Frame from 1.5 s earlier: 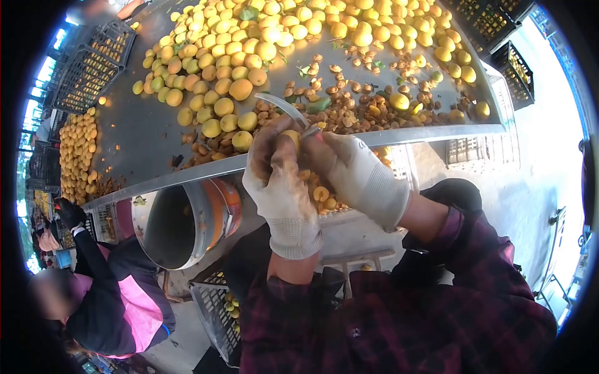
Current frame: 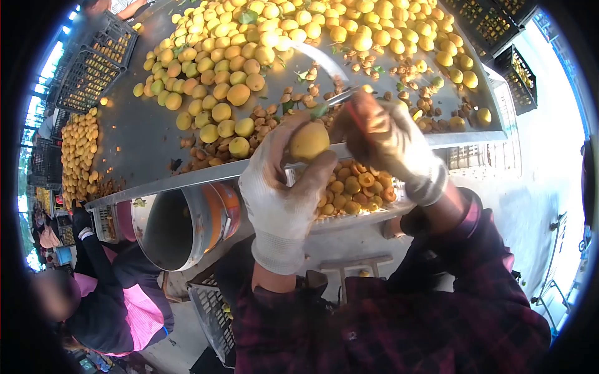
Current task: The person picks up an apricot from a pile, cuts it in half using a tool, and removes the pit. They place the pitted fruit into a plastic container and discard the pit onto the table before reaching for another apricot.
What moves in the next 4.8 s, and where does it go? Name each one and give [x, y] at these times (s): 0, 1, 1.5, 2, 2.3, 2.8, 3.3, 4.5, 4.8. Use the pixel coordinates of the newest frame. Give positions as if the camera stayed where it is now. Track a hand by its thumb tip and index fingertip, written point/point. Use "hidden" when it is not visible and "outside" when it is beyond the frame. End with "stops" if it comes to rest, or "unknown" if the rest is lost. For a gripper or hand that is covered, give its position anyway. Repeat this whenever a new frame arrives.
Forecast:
curved pitting knife with red handle: [346, 95] [381, 167] [390, 170] [379, 166] [344, 149] [319, 142] [329, 121] [322, 133] [317, 136]
yellow apricot: [309, 141] [324, 184] [339, 188] [336, 172] [312, 141] [294, 131] [312, 110] [302, 108] [287, 111]
left hand: [328, 157]/[300, 116] [335, 199]/[327, 166] [344, 206]/[345, 174] [336, 184]/[343, 153] [296, 147]/[326, 120] [275, 134]/[302, 117] [291, 104]/[310, 95] [279, 95]/[305, 99] [256, 103]/[291, 94]
right hand: [357, 97]/[345, 142] [392, 186]/[399, 155] [403, 192]/[411, 159] [389, 189]/[385, 168] [341, 172]/[340, 163] [313, 170]/[316, 135] [328, 142]/[330, 137] [317, 162]/[318, 156] [317, 159]/[322, 162]

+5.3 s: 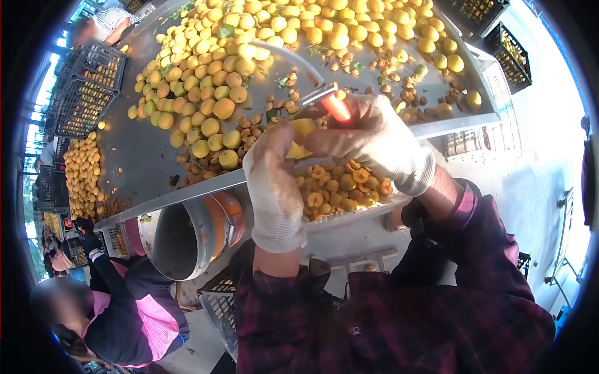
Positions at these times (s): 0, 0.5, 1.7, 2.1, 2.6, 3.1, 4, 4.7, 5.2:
curved pitting knife with red handle: [321, 92] [362, 78] [319, 117] [335, 103] [442, 74] [404, 68] [341, 128] [322, 46] [210, 115]
yellow apricot: [299, 137] [332, 139] [332, 147] [320, 139] [354, 153] [339, 145] [317, 142] [324, 159] hidden
large orange apricot: [224, 108] [224, 108] [224, 108] [224, 108] [224, 108] [224, 108] [224, 108] [224, 108] [244, 115]
left hand: [283, 135]/[300, 132] [298, 157]/[308, 141] [345, 160]/[333, 141] [337, 148]/[323, 127] [362, 154]/[360, 147] [349, 150]/[350, 138] [321, 138]/[328, 137] [328, 167]/[325, 152] [311, 176]/[310, 157]
right hand: [315, 143]/[309, 123] [358, 116]/[345, 114] [339, 147]/[339, 142] [333, 138]/[331, 141] [416, 63]/[398, 113] [379, 59]/[370, 82] [338, 143]/[339, 129] [323, 67]/[332, 56] [220, 121]/[225, 99]

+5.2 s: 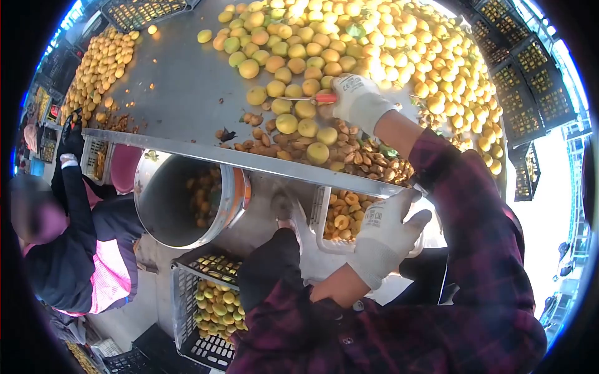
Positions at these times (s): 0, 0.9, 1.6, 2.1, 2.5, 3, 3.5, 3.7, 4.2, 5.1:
curved pitting knife with red handle: [314, 98] [465, 167] [475, 181] [449, 209] [439, 216] [437, 204] [425, 192] [441, 184] [433, 187] [424, 190]
large orange apricot: [346, 119] [375, 154] [373, 171] [363, 187] [360, 189] [379, 172] [370, 158] [370, 149] [369, 148] [366, 162]
left hand: [427, 215]/[416, 197] [426, 190]/[410, 143] [441, 202]/[445, 165] [438, 205]/[432, 161] [431, 214]/[432, 166] [457, 189]/[446, 152] [436, 177]/[437, 163] [445, 170]/[432, 154] [435, 161]/[435, 159] [438, 174]/[429, 163]
right hand: [326, 111]/[337, 94] [466, 184]/[445, 180] [482, 194]/[459, 203] [457, 220]/[443, 211] [446, 226]/[434, 217] [440, 215]/[416, 209] [428, 206]/[408, 198] [447, 200]/[421, 192] [434, 207]/[418, 193] [436, 203]/[396, 209]

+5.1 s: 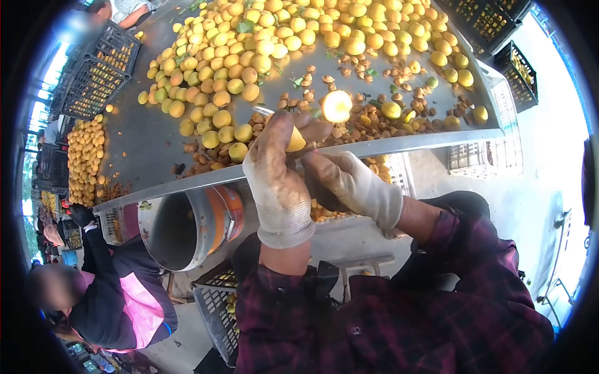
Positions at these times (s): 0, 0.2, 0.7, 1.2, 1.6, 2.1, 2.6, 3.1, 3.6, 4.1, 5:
curved pitting knife with red handle: [307, 146] [331, 133] [342, 95] [400, 59] [392, 96] [399, 114] [368, 98] [306, 115] [361, 61] [339, 81] [229, 115]
large orange apricot: [292, 138] [278, 139] [312, 155] [315, 161] [309, 161] [306, 160] [309, 158] [310, 159] [316, 152] hidden hidden
apricot half: [336, 106] [336, 106] [336, 106] [336, 106] [336, 106] [336, 106] [336, 106] [336, 106] [336, 106] [332, 96] [287, 185]
left hand: [278, 126]/[294, 115] [278, 136]/[287, 121] [294, 150]/[325, 136] [285, 136]/[334, 136] [278, 135]/[322, 142] [280, 137]/[315, 142] [273, 131]/[313, 140] [282, 123]/[303, 123] [294, 124]/[317, 128] [318, 138]/[338, 143] [336, 172]/[340, 163]
right hand: [313, 156]/[295, 177] [335, 144]/[336, 172] [328, 143]/[321, 122] [388, 57]/[340, 93] [343, 104]/[321, 111] [330, 125]/[324, 129] [340, 86]/[328, 107] [307, 149]/[312, 132] [368, 76]/[375, 71] [345, 102]/[352, 87] [239, 128]/[248, 108]

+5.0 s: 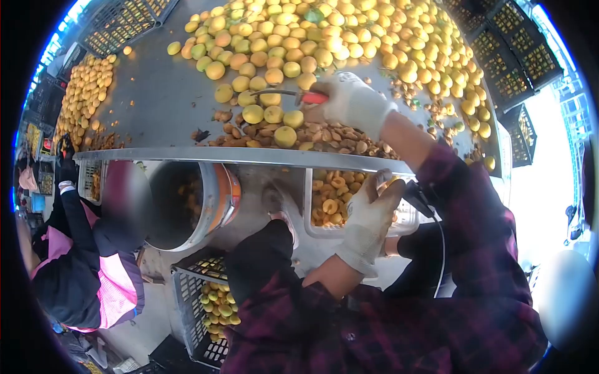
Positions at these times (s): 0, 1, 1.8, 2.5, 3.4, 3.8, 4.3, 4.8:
curved pitting knife with red handle: [299, 95] [434, 104] [417, 135] [397, 136] [425, 108] [434, 101] [428, 100] [439, 103]
small yellow-orange apricot: [307, 82] [358, 126] [355, 140] [335, 142] [329, 113] [341, 128] [348, 140] [338, 127]
left hand: [400, 183]/[393, 176] [386, 152]/[383, 117] [405, 153]/[401, 121] [374, 158]/[374, 127] [373, 102]/[381, 92] [401, 130]/[395, 107] [403, 142]/[403, 119] [388, 129]/[385, 110]
right hand: [309, 113]/[317, 96] [424, 139]/[402, 123] [418, 152]/[415, 140] [399, 148]/[385, 153] [442, 117]/[414, 147] [419, 128]/[409, 122] [418, 139]/[409, 137] [450, 106]/[423, 139]

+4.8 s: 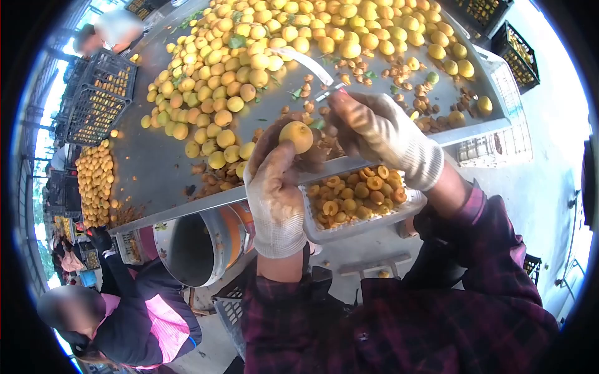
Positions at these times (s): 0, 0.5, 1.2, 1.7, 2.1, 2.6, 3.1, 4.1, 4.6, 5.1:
curved pitting knife with red handle: [331, 89] [342, 139] [339, 150] [326, 150] [317, 148] [306, 147] [322, 110] [313, 136] [314, 137] [329, 101]
small yellow-orange apricot: [296, 137] [264, 140] [264, 141] [268, 135] [267, 135] [258, 135] [285, 130] [250, 132] [251, 133] [272, 144]
left hand: [287, 148]/[292, 123] [252, 152]/[260, 121] [259, 152]/[261, 122] [259, 142]/[277, 120] [256, 139]/[266, 124] [242, 140]/[251, 130] [276, 154]/[275, 122] [228, 145]/[258, 112] [248, 142]/[245, 110] [297, 156]/[250, 111]
right hand: [337, 90]/[340, 135] [352, 147]/[348, 163] [345, 147]/[356, 188] [351, 141]/[348, 208] [329, 140]/[328, 197] [313, 143]/[326, 194] [306, 147]/[301, 127] [316, 158]/[324, 145] [317, 157]/[322, 131] [320, 136]/[315, 131]

